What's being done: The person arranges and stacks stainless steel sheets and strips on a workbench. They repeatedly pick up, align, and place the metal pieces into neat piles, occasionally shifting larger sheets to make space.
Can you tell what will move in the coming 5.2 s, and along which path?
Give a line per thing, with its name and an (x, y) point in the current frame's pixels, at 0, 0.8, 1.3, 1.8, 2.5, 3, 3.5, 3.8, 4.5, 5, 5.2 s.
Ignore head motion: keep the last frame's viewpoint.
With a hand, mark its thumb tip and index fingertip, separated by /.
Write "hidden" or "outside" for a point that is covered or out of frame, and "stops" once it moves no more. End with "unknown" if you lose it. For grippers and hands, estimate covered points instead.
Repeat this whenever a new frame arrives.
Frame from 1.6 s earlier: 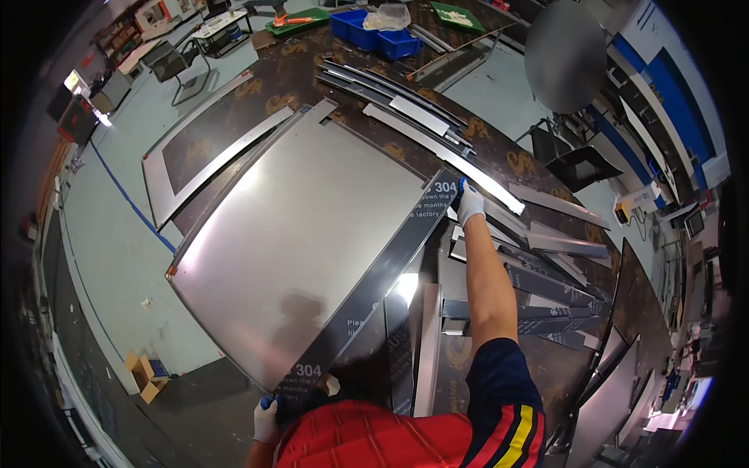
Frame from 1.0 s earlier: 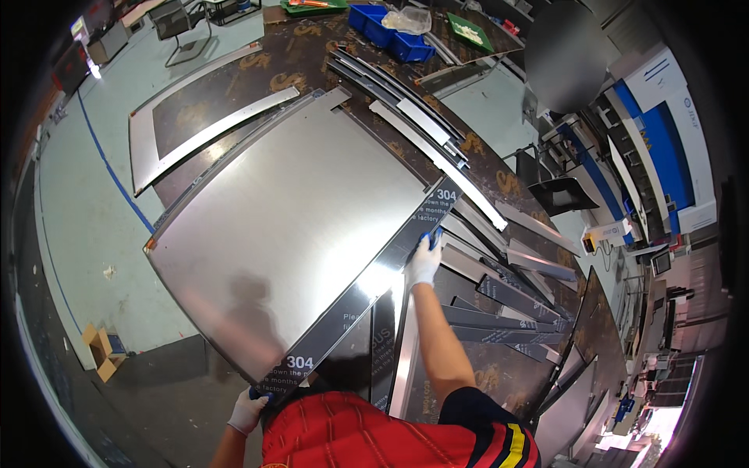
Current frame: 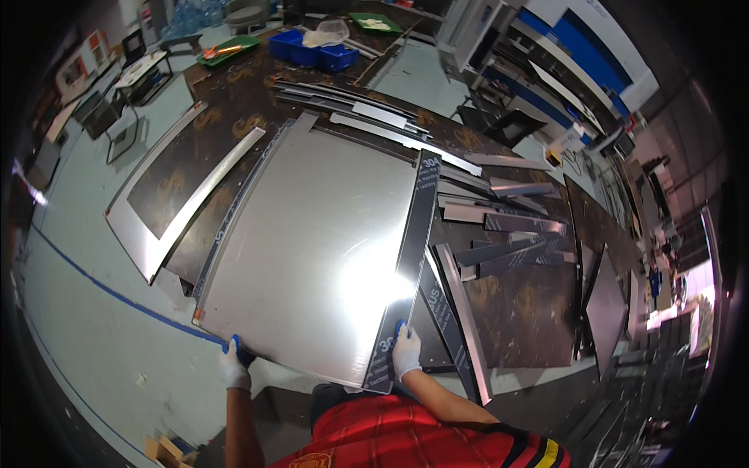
left hand: (231, 335)/(235, 333) (251, 368)/(255, 364) (247, 358)/(249, 354) (248, 344)/(252, 341) (251, 344)/(254, 337) (250, 343)/(253, 335) (251, 343)/(253, 335) (251, 344)/(251, 334) (229, 328)/(233, 325) (229, 323)/(209, 323) (297, 329)/(271, 307)
right hand: (403, 324)/(394, 328) (416, 315)/(409, 321) (415, 314)/(409, 317) (418, 314)/(413, 320) (419, 314)/(417, 319) (417, 315)/(413, 320) (417, 314)/(414, 320) (418, 314)/(414, 317) (389, 314)/(393, 314) (381, 314)/(390, 312) (381, 314)/(390, 310)

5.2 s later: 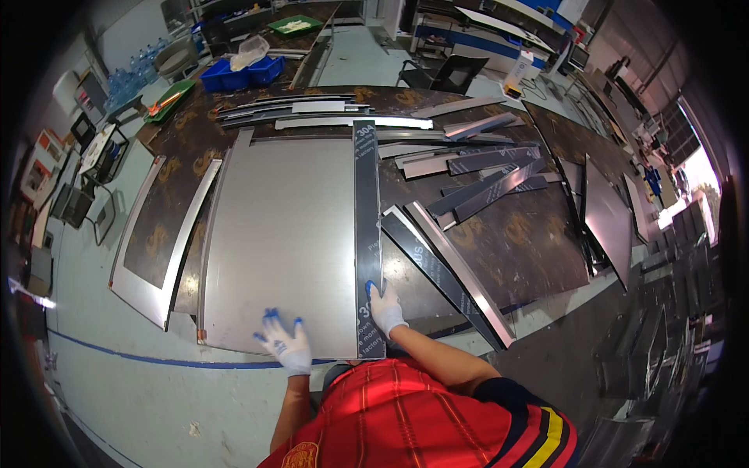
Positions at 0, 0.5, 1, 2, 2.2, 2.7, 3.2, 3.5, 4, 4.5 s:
narrow film-backed steel strip: (477, 188) (477, 188) (477, 188) (484, 191) (489, 198) (502, 203) (500, 209) stops
long film-backed steel strip: (494, 192) (494, 192) (494, 192) (494, 192) (494, 192) (494, 192) (509, 205) stops
left hand: (299, 323)/(270, 311) (385, 333)/(350, 307) (369, 334)/(341, 314) (365, 336)/(337, 315) (367, 337)/(338, 315) (364, 337)/(337, 313) (369, 332)/(340, 312) (368, 290)/(340, 269) (370, 225)/(348, 207) (380, 223)/(357, 214)
right hand: (372, 286)/(380, 279) (369, 293)/(377, 282) (413, 284)/(424, 257) (446, 226)/(445, 208) (458, 233)/(460, 214) (479, 247)/(489, 244) (493, 246)/(496, 249) (495, 245)/(502, 247) (446, 151)/(450, 147) (428, 118)/(433, 118)

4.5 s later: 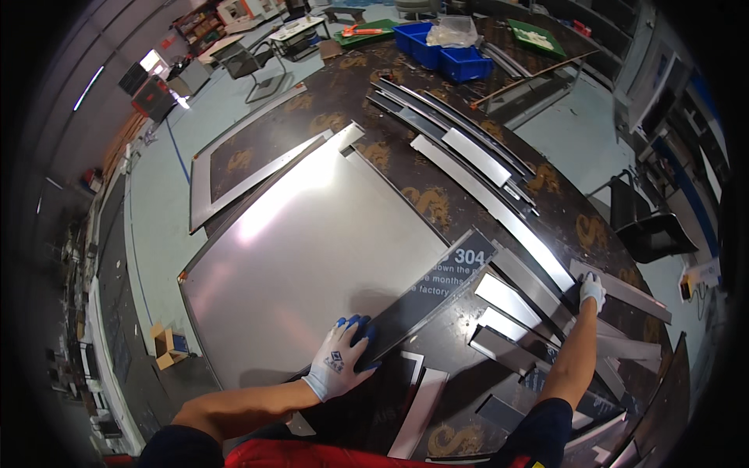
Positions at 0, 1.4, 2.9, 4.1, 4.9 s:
steel strip with dark printed backing: (623, 290) (393, 322) (221, 188) (258, 187) (253, 195)
left hand: (375, 366)/(369, 335) (321, 391)/(336, 370) (188, 255)/(192, 230) (213, 248)/(219, 227) (203, 230)/(214, 221)
right hand: (591, 275)/(597, 277) (358, 407)/(368, 394) (236, 209)/(242, 213) (243, 220)/(256, 223) (200, 250)/(204, 253)

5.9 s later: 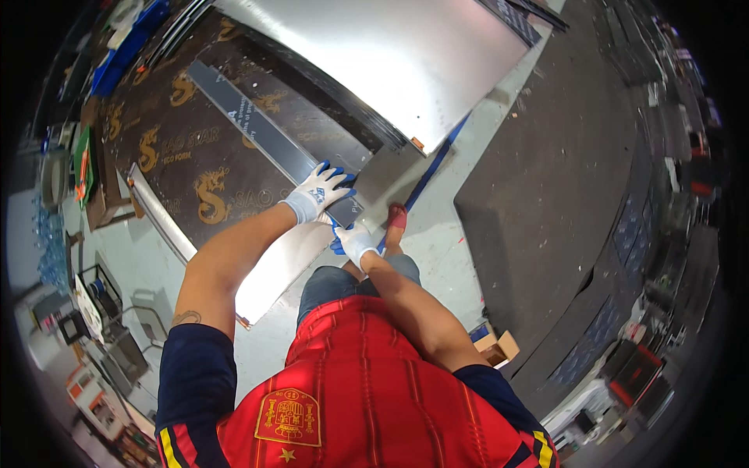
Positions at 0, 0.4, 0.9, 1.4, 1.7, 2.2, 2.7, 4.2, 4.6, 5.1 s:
U-shaped steel frame sheet: (281, 264) (281, 264) (281, 264) (270, 263) (274, 254) (289, 243) (293, 240) (295, 246) (278, 255) (288, 263)
steel strip with dark printed backing: (269, 138) (272, 138) (261, 134) (262, 130) (263, 122) (271, 111) (271, 112) (267, 115) (255, 123) (271, 128)
left hand: (332, 222)/(353, 190) (333, 222)/(353, 187) (340, 226)/(352, 178) (255, 290)/(230, 299) (257, 301)/(259, 307) (283, 294)/(284, 292) (285, 293)/(286, 292) (286, 302)/(286, 301) (256, 204)/(257, 195) (291, 136)/(292, 136)
right hand: (333, 226)/(333, 226) (334, 228)/(335, 224) (371, 196)/(367, 202) (378, 192)/(372, 198) (378, 173)/(373, 177) (390, 165)/(389, 169) (380, 175)/(377, 180) (389, 179)/(384, 186) (384, 192)/(381, 198) (383, 216)/(379, 223)

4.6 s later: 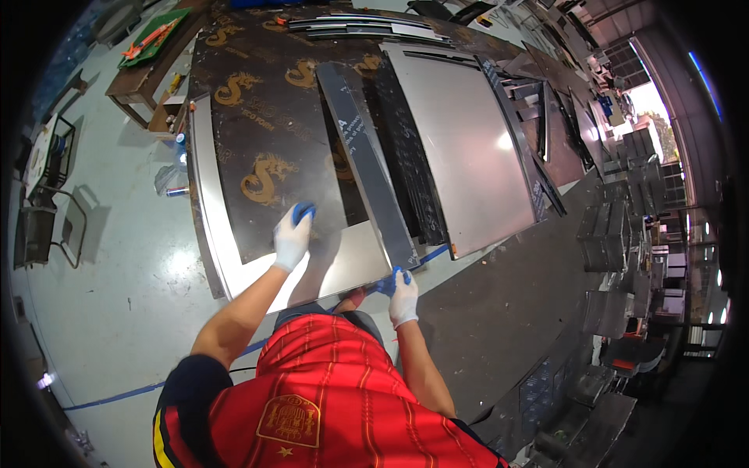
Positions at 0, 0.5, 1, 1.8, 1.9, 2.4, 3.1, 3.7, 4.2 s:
U-shaped steel frame sheet: (318, 267) (324, 278) (323, 279) (324, 278) (326, 278) (299, 262) stops
steel strip with dark printed backing: (366, 161) (364, 172) (363, 171) (359, 166) (360, 166) (355, 156) (345, 146) stops
left hand: (306, 215)/(309, 208) (352, 184)/(354, 185) (355, 182)/(356, 187) (355, 186)/(354, 188) (355, 188)/(354, 190) (321, 256)/(313, 235) (317, 292)/(306, 254) (375, 256)/(350, 233) (416, 183)/(393, 171)
right hand: (398, 270)/(391, 273) (393, 286)/(384, 289) (390, 288)/(382, 291) (386, 285)/(380, 288) (385, 284)/(380, 288) (384, 260)/(376, 264) (379, 308)/(378, 311) (415, 305)/(411, 305) (456, 350)/(449, 352)

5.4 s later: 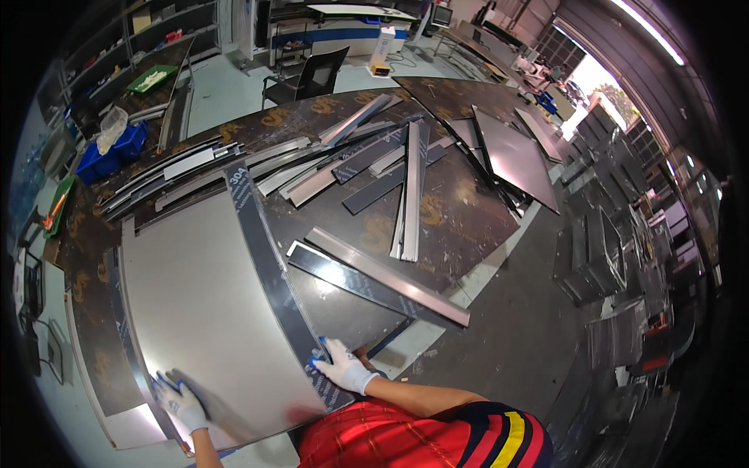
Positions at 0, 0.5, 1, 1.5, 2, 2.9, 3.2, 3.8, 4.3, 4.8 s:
dark SUS 304 steel strip: (374, 152) (374, 152) (374, 152) (368, 162) (372, 183) (338, 206) (284, 270) (179, 330) (153, 352) (142, 356)
left hand: (177, 383)/(156, 374) (230, 283)/(217, 271) (233, 292)/(221, 280) (235, 296)/(223, 282) (247, 285)/(233, 275) (312, 272)/(283, 262) (322, 275)/(307, 275) (173, 367)/(173, 353) (224, 434)/(216, 420) (200, 443)/(192, 427)
right hand: (314, 359)/(323, 337) (332, 259)/(335, 247) (312, 217)/(309, 187) (329, 221)/(324, 201) (344, 178)/(340, 169) (329, 239)/(314, 227) (293, 345)/(264, 326) (270, 369)/(264, 336) (187, 363)/(188, 354) (177, 368)/(173, 362)

